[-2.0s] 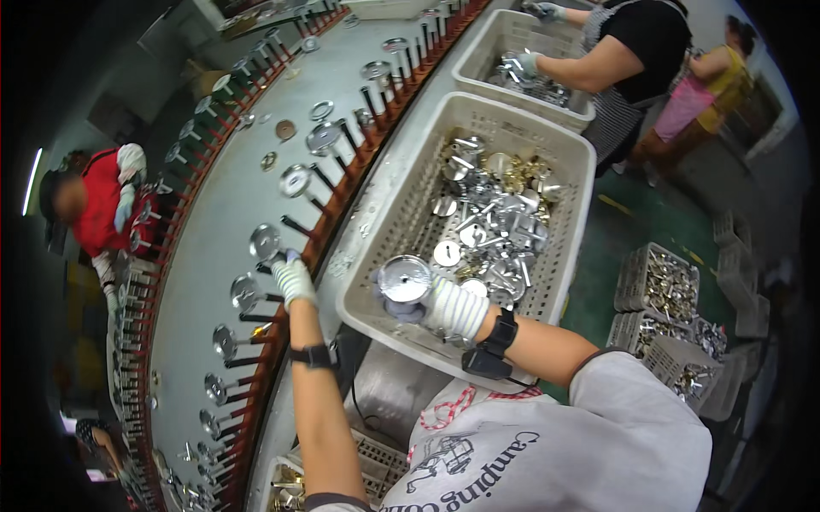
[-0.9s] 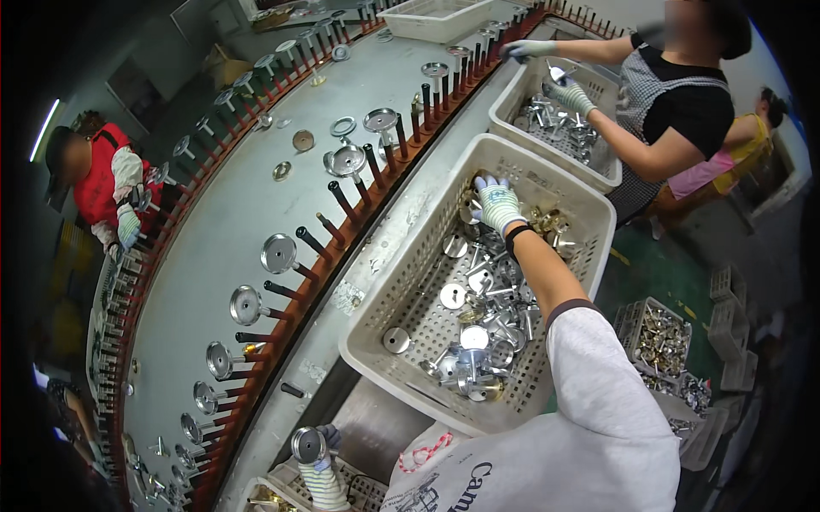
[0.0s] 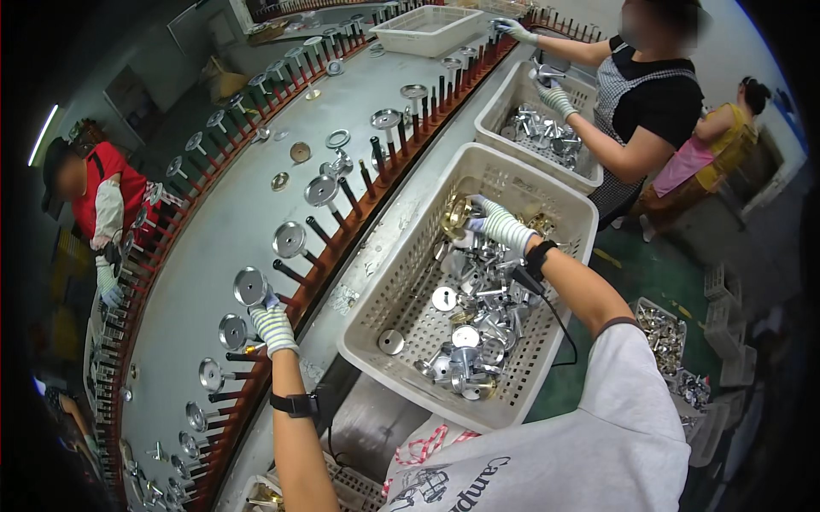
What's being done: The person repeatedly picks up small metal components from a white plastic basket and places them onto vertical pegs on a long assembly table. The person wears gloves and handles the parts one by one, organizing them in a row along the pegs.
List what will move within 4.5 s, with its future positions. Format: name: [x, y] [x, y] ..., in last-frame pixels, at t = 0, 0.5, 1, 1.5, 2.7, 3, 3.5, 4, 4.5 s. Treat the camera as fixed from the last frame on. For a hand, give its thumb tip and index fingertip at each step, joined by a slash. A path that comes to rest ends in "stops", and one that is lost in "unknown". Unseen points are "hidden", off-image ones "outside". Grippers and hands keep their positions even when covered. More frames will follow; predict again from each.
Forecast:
silver disc with stem: [250, 285] [208, 417] [208, 417] [208, 417] [208, 417] hidden hidden hidden hidden
brass disc with stem: [456, 215] [376, 311] [307, 339] [265, 262] [205, 413] stops
brass disc with stem: hidden [372, 286] [352, 331] [365, 320] [301, 211] [291, 230] [244, 313] stops
brass disc with stem: hidden [402, 294] [398, 317] [406, 309] [424, 280] [426, 290] [399, 335] [347, 372] [299, 393]
silver disc with stem: hidden hidden [386, 356] [397, 343] [406, 317] [410, 323] [373, 348] [321, 376] [283, 403]
left hand: [266, 294]/[265, 297] [367, 344]/[322, 302] [330, 321]/[299, 302] [275, 266]/[259, 256] [315, 215]/[309, 214] [306, 237]/[299, 241] [386, 349]/[399, 338] [351, 390]/[366, 385] [302, 423]/[314, 406]
right hand: [468, 225]/[465, 198] [420, 311]/[394, 296] [389, 331]/[378, 327] [397, 323]/[385, 317] [404, 307]/[391, 301] [402, 310]/[392, 304] [390, 350]/[386, 307] [435, 308]/[430, 289] [460, 258]/[468, 234]

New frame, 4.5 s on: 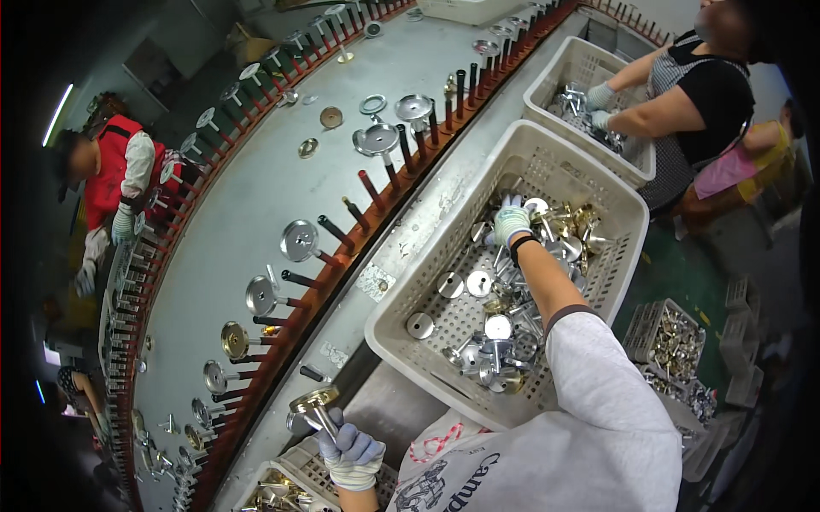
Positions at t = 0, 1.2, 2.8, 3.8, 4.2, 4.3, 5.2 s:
brass disc with stem: [314, 401] [237, 307] [204, 429] [204, 429] hidden hidden hidden
silver disc with stem: [297, 420] [259, 335] [230, 352] [230, 352] hidden hidden hidden
silver disc with stem: hidden [488, 377] [335, 332] [223, 396] stops
silver disc with stem: hidden hidden [440, 318] [415, 353] [373, 369] [358, 371] [345, 180]
silver disc with stem: hidden hidden [414, 337] [359, 361] [335, 379] [330, 380] [288, 297]
left hand: [317, 429]/[331, 414] [271, 319]/[252, 309] [369, 337]/[359, 314] [402, 370]/[407, 352] [375, 390]/[384, 368] [366, 390]/[376, 367] [296, 286]/[285, 289]
right hand: [490, 239]/[499, 213] [492, 303]/[484, 292] [443, 333]/[421, 320] [423, 360]/[399, 340] [390, 376]/[360, 334] [379, 375]/[349, 342] [351, 178]/[345, 160]

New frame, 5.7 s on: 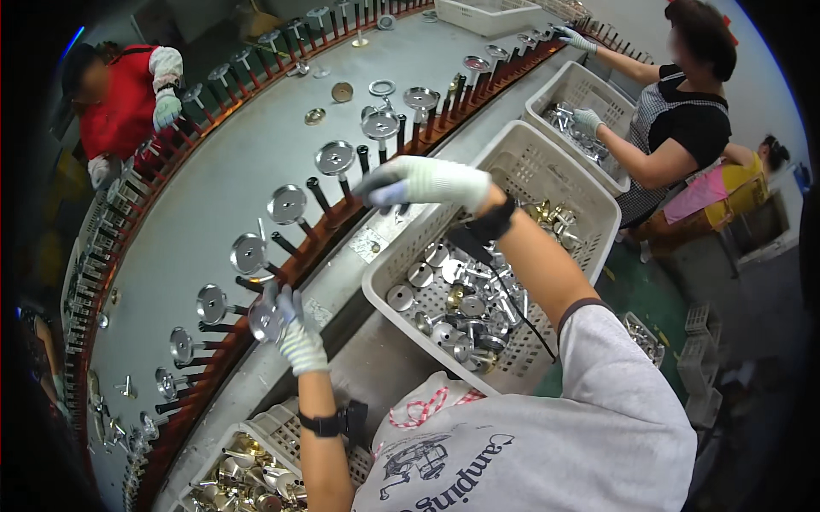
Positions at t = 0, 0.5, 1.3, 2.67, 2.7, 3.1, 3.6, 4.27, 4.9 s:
silver disc with stem: [266, 317] [274, 346] [352, 342] [273, 262] [272, 268] [309, 328] [283, 382] [280, 390] [313, 280]
silver disc with stem: hidden hidden [373, 297] [268, 234] [264, 238] [174, 373] stops
silver disc with stem: hidden hidden [400, 232] [411, 103] [406, 106] [369, 141] [270, 247] stops
bunch of silver stemmed discs: hidden hidden hidden hidden hidden hidden [458, 268] [459, 280] [440, 237]
left hand: [278, 292]/[270, 286] [296, 329]/[293, 317] [387, 323]/[374, 304] [284, 255]/[268, 250] [281, 260]/[266, 255] [315, 300]/[303, 288] [296, 355]/[295, 341] [303, 354]/[308, 340] [331, 290]/[336, 285]
right hand: [385, 202]/[367, 190] [419, 278]/[429, 261] [424, 262]/[394, 273] [397, 126]/[398, 114] [394, 129]/[394, 118] [364, 161]/[371, 154] [459, 283]/[456, 265] [461, 285]/[459, 273] [495, 218]/[458, 221]

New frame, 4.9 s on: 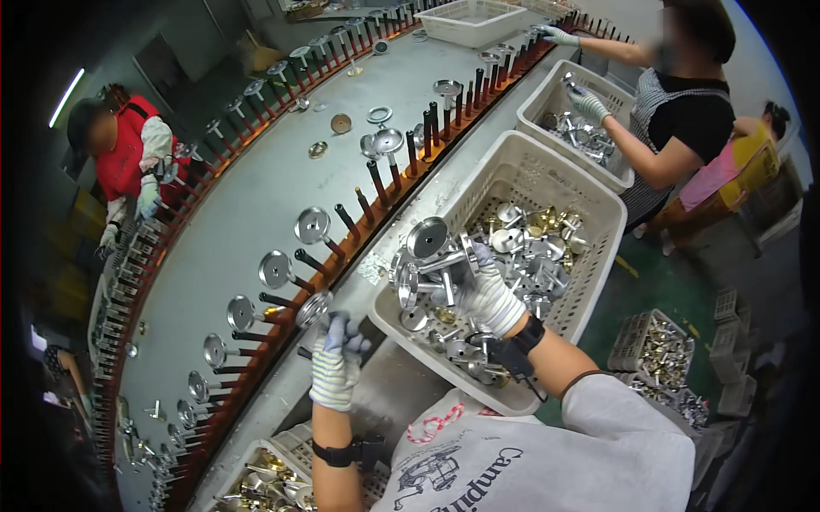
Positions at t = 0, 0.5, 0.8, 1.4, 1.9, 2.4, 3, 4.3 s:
silver disc with stem: [314, 310] [307, 216] [301, 235] [265, 288] [265, 288] [265, 288] hidden hidden
bunch of silver stemmed discs: [429, 262] [432, 270] [430, 272] [417, 294] [410, 293] [430, 286] [439, 270] [418, 312]
silver disc with stem: hidden hidden hidden hidden [377, 284] [336, 276] [312, 206] [238, 319]
silver disc with stem: hidden hidden hidden hidden [382, 316] [338, 316] [315, 240] [327, 297]
left hand: [338, 317]/[343, 313] [324, 212]/[322, 217] [316, 237]/[313, 244] [412, 327]/[414, 303] [395, 299]/[394, 286] [367, 281]/[351, 261] [320, 234]/[308, 235] [355, 276]/[354, 253]
right hand: [479, 239]/[446, 246] [478, 245]/[456, 255] [479, 247]/[453, 253] [476, 280]/[433, 277] [460, 275]/[419, 275] [453, 268]/[426, 264] [444, 281]/[418, 275] [439, 285]/[401, 296]

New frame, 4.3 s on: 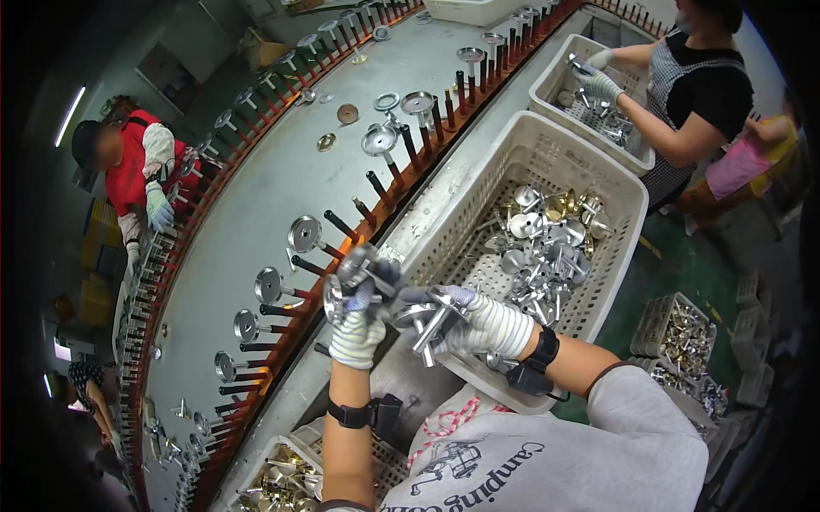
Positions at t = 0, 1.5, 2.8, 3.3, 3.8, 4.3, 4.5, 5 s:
bunch of silver stemmed discs: [427, 314] [419, 276] hidden hidden hidden hidden hidden hidden
silver disc with stem: [334, 300] [338, 295] [374, 306] [371, 311] [296, 335] [299, 265] [291, 287] [329, 324]
silver disc with stem: hidden hidden [392, 270] [388, 277] [321, 289] [300, 238] [287, 263] [256, 303]
brass disc with stem: hidden hidden [471, 302] [471, 302] hidden hidden hidden [444, 300]
silver disc with stem: hidden hidden hidden hidden hidden hidden [461, 271] [467, 252]
left hand: [362, 278]/[360, 253] [368, 266]/[361, 250] [395, 297]/[389, 287] [395, 302]/[389, 293] [344, 299]/[342, 278] [320, 257]/[307, 255] [308, 280]/[296, 274] [355, 284]/[357, 277]
right hand: [447, 286]/[410, 296] [445, 285]/[423, 265] [489, 222]/[491, 196] [488, 266]/[484, 240] [479, 298]/[475, 283] [476, 291]/[472, 282] [462, 283]/[455, 285] [463, 268]/[455, 279]

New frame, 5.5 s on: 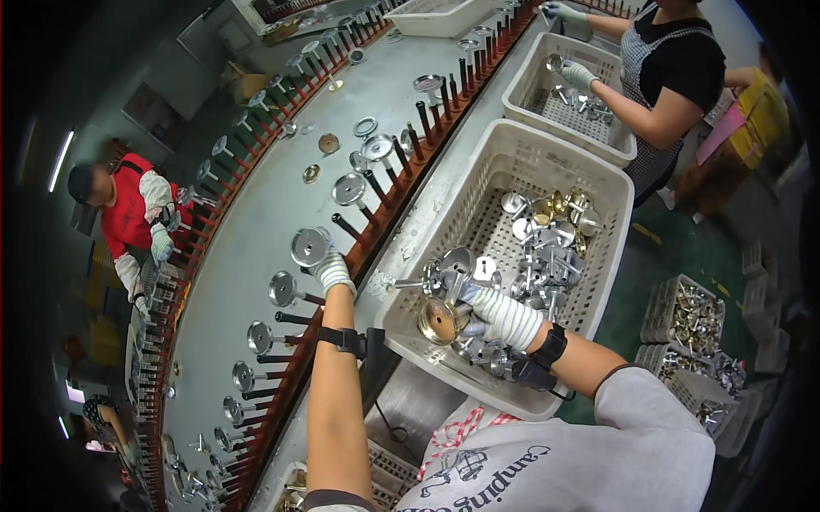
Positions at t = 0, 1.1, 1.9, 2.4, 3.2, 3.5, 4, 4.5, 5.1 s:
silver disc with stem: [310, 247] [266, 324] [245, 389] [245, 389] hidden hidden hidden hidden hidden
brass disc with stem: [438, 320] [438, 332] [378, 336] [264, 293] [235, 454] stops
brass disc with stem: hidden hidden hidden [417, 365] [397, 349] [286, 331] [263, 343] [249, 404] [249, 404]
silver disc with stem: [432, 278] [428, 283] [426, 303] [421, 300] [419, 301] [418, 300] [416, 300] [345, 268] [298, 276]
silver disc with stem: [457, 265] [448, 268] [458, 303] [451, 291] [450, 285] [449, 283] [445, 281] [445, 263] [410, 322]
left hand: [325, 231]/[320, 238] [280, 305]/[282, 314] [377, 328]/[384, 315] [290, 285]/[288, 283] [395, 342]/[386, 337] [307, 338]/[307, 322] [304, 338]/[285, 331] [358, 283]/[355, 266] [398, 318]/[376, 285]
right hand: [454, 285]/[442, 290] [449, 289]/[438, 295] [439, 310]/[427, 299] [445, 298]/[429, 293] [444, 300]/[427, 296] [446, 293]/[425, 291] [443, 294]/[423, 295] [447, 276]/[425, 284] [427, 311]/[425, 339]

